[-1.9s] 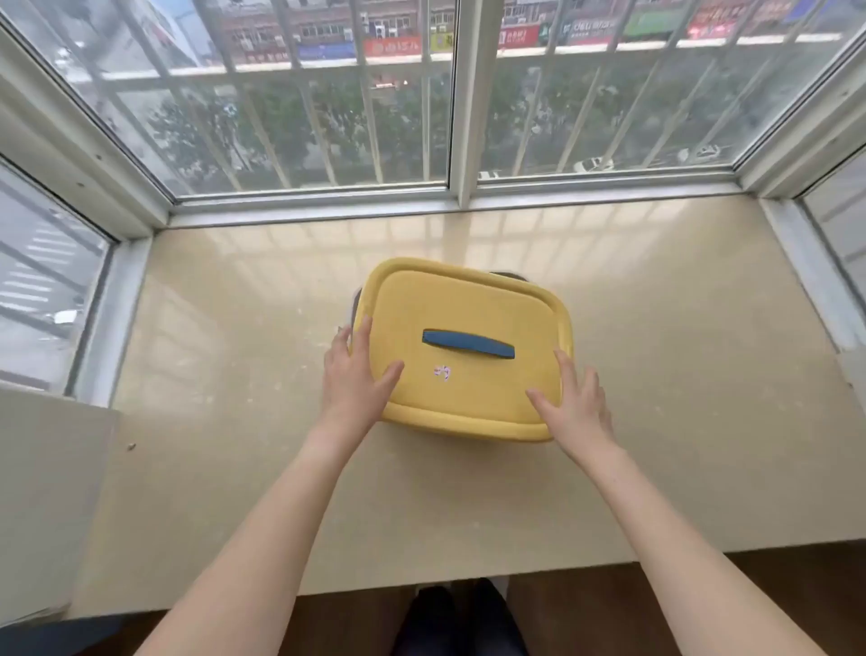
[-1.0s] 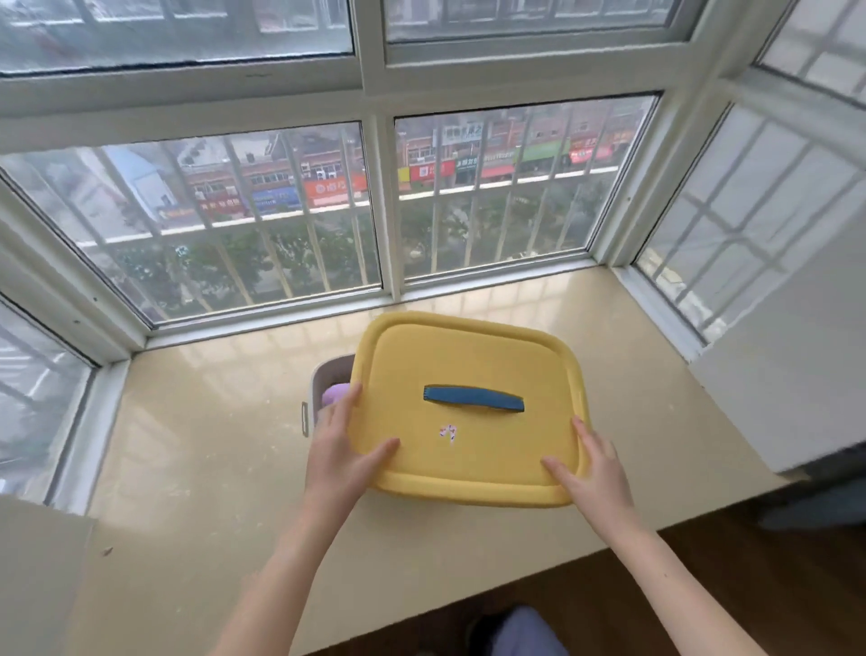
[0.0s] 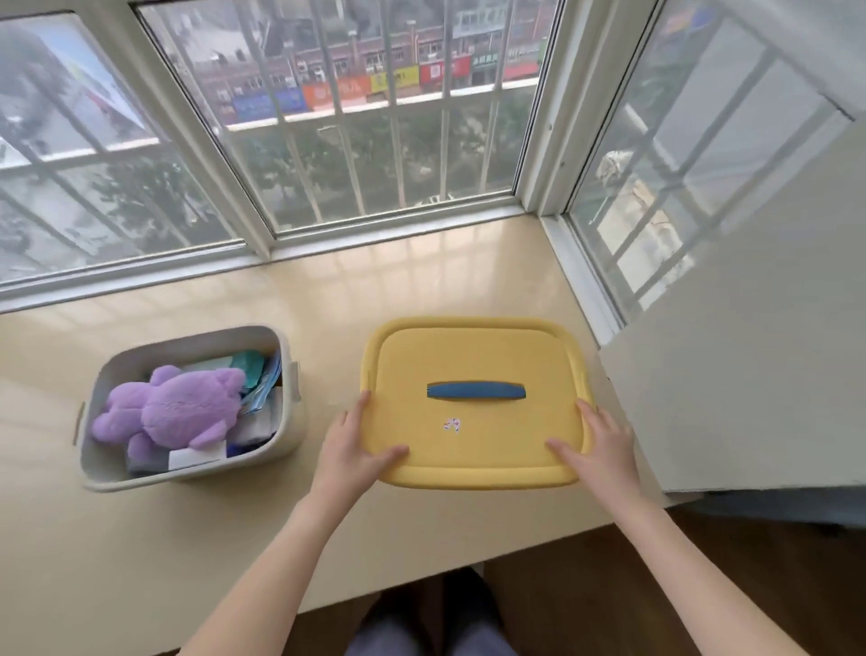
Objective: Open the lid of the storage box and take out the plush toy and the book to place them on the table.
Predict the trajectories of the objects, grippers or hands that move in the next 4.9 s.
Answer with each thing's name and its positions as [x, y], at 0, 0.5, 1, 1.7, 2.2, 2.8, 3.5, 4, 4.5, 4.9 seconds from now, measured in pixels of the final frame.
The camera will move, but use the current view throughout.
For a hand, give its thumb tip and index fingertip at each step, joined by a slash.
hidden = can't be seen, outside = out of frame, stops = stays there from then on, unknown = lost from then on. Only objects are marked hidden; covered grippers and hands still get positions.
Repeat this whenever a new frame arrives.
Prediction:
yellow lid with blue handle: [475, 402] [446, 341] stops
purple plush toy: [173, 410] [173, 410] [173, 410] [173, 410] [173, 410] [185, 410] [187, 404] [189, 404] [112, 403] outside
thin blue picture books: [262, 383] [262, 383] [262, 383] [262, 383] [262, 383] [262, 383] [256, 375] [261, 377] [213, 399] [87, 393]
left hand: [407, 444]/[365, 388] [403, 378]/[370, 348] [400, 368]/[376, 350] [318, 473]/[309, 444] [46, 494]/[49, 462] [154, 443]/[155, 384] [163, 432]/[150, 402] [160, 438]/[147, 406] [99, 434]/[70, 410] outside
right hand: [546, 436]/[579, 399] [495, 363]/[515, 336] [494, 349]/[507, 334] [399, 444]/[399, 410] [182, 462]/[209, 426] [241, 408]/[247, 379] [248, 404]/[258, 378] [251, 402]/[267, 382] [229, 402]/[237, 383] [148, 401]/[113, 375]

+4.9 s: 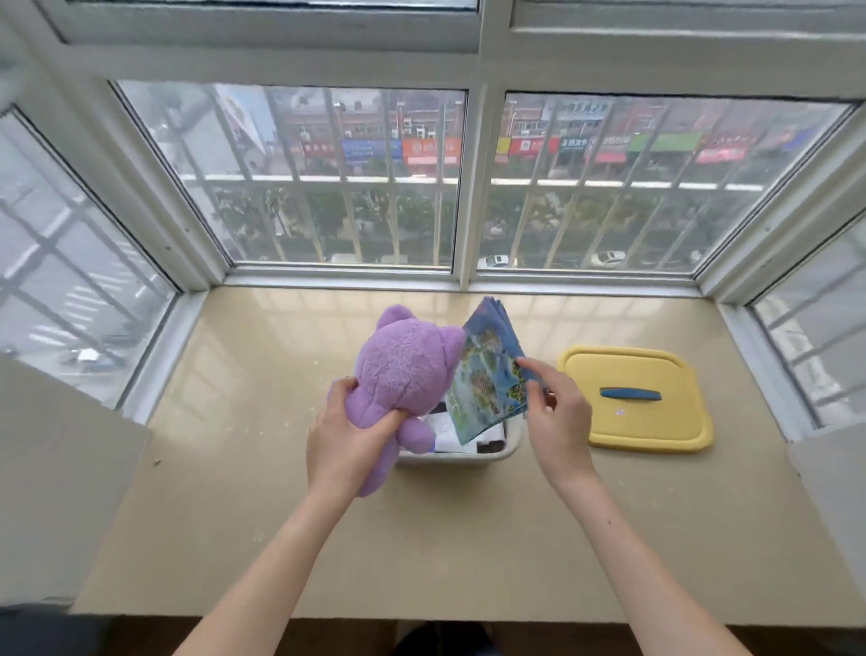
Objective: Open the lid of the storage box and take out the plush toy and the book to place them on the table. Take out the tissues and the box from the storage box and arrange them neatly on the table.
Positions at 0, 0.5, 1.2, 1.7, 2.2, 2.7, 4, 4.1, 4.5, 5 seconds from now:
purple plush toy: [395, 388] [417, 483] [629, 508] [606, 502] [599, 511] [608, 518] stops
thin blue picture books: [486, 369] [534, 521] [734, 519] [699, 507] [679, 522] [685, 516] stops
left hand: [401, 411]/[366, 386] [421, 516]/[382, 472] [657, 535]/[597, 503] [631, 515]/[584, 505] [625, 533]/[578, 523] [634, 529]/[601, 508] [378, 446]/[370, 416] [388, 432]/[379, 403] [421, 411]/[389, 385] [416, 423]/[390, 407]
right hand: [535, 387]/[518, 361] [578, 491]/[564, 470] [776, 491]/[756, 476] [767, 506]/[756, 492] [703, 536]/[700, 516] [722, 522]/[715, 499] [493, 449]/[505, 426] [486, 435]/[496, 415] [456, 400]/[463, 373] [435, 397]/[437, 367]

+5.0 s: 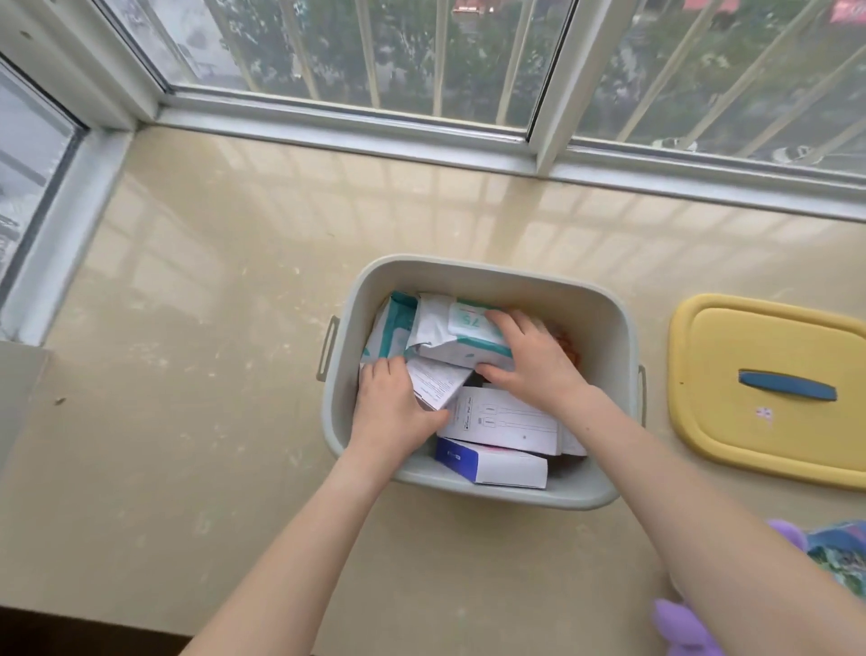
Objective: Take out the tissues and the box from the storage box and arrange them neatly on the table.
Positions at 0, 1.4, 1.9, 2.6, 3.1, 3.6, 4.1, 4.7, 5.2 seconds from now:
long white box with barcode: [433, 380] [432, 366] [291, 578] outside outside [146, 460] [148, 464] [146, 473] [146, 473]
teal and white wipes pack: [467, 334] [527, 375] [581, 566] outside [121, 553] [261, 464] [244, 480] [244, 491] [244, 491]
left hand: [444, 407]/[405, 372] [437, 421]/[387, 386] outside outside outside [148, 521]/[95, 498] [147, 519]/[102, 491] unknown
right hand: [479, 367]/[489, 314] [522, 391]/[533, 340] outside/[643, 482] outside/[269, 620] [51, 600]/[166, 529] [220, 494]/[283, 468] [210, 494]/[272, 457] unknown

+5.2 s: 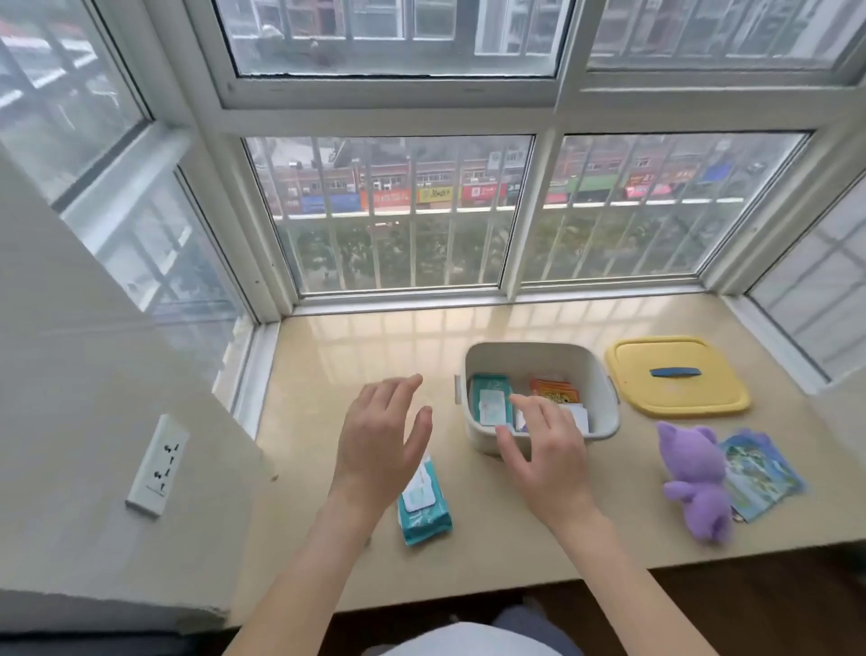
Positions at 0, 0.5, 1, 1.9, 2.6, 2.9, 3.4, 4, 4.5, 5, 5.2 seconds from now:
white and blue box with QR code: [545, 431] [545, 431] [545, 431] [538, 410] [479, 397] [387, 420] [310, 464] [300, 501] [301, 507] stops
long white box with cable drawing: [568, 418] [568, 418] [568, 418] [544, 393] [531, 358] [455, 378] [392, 417] [355, 481] stops
left hand: [422, 405]/[417, 382] [541, 370]/[526, 345] [550, 411]/[527, 396] [531, 410]/[528, 398] [462, 376]/[457, 376] [372, 394]/[369, 395] [298, 433]/[301, 438] [290, 473]/[293, 474] [290, 496]/[281, 484] [304, 468]/[304, 458] [347, 465]/[349, 456]
right hand: [504, 425]/[511, 404] [611, 385]/[612, 361] [564, 412]/[559, 382] [555, 408]/[555, 380] [538, 380]/[548, 351] [455, 401]/[474, 366] [384, 437]/[412, 412] [339, 492]/[372, 475] [331, 497]/[371, 473] [364, 471]/[373, 454] [410, 455]/[417, 439]

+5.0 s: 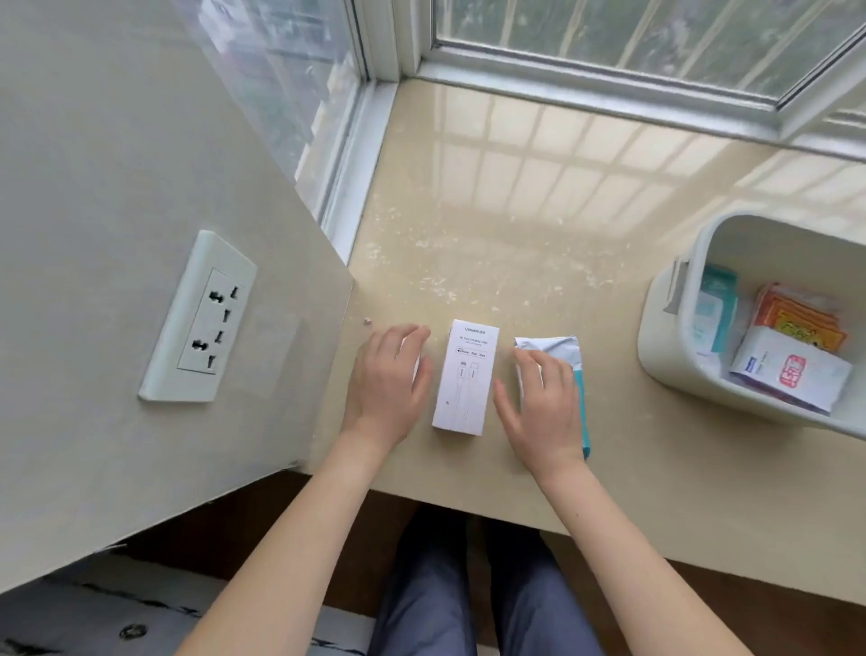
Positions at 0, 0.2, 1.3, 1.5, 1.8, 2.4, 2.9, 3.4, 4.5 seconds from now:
teal and white wipes pack: [712, 317] [712, 317] [712, 317] [705, 321] [713, 322] [734, 324] outside [674, 398] [555, 402]
white and blue box with red label: [792, 369] [792, 369] [792, 369] [769, 364] [774, 342] [795, 337] outside [860, 411] [651, 436]
left hand: [421, 353]/[420, 333] [497, 384]/[497, 364] [747, 331]/[727, 277] [712, 336]/[698, 288] [719, 337]/[692, 281] [740, 335]/[722, 281] outside/[863, 234] [684, 414]/[648, 333] [546, 414]/[524, 366]
right hand: [503, 378]/[519, 355] [595, 394]/[611, 369] [788, 368]/[809, 315] [770, 381]/[780, 330] [771, 355]/[804, 319] [787, 360]/[823, 311] outside [854, 442]/outside [628, 456]/[665, 413]

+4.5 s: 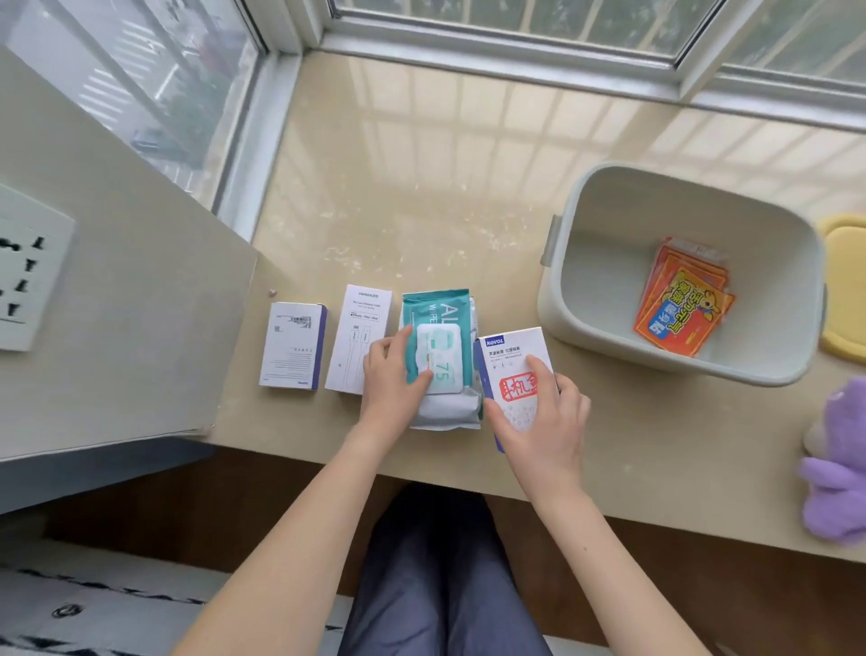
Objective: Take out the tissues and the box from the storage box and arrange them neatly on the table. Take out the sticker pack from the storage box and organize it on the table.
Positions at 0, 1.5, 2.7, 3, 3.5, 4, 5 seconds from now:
white and blue box with red label: [516, 383] [262, 387] [284, 338] stops
left hand: [429, 370]/[410, 325] [153, 472]/[169, 410] [217, 410]/[209, 379] [201, 410]/[197, 373] [40, 443]/[65, 331] [273, 534]/[315, 447] [694, 279]/[674, 248]
right hand: [490, 401]/[531, 360] [209, 413]/[291, 356] [253, 355]/[295, 322] [257, 340]/[292, 305] [218, 416]/[295, 327] [478, 604]/[535, 544] [749, 309]/[777, 283]

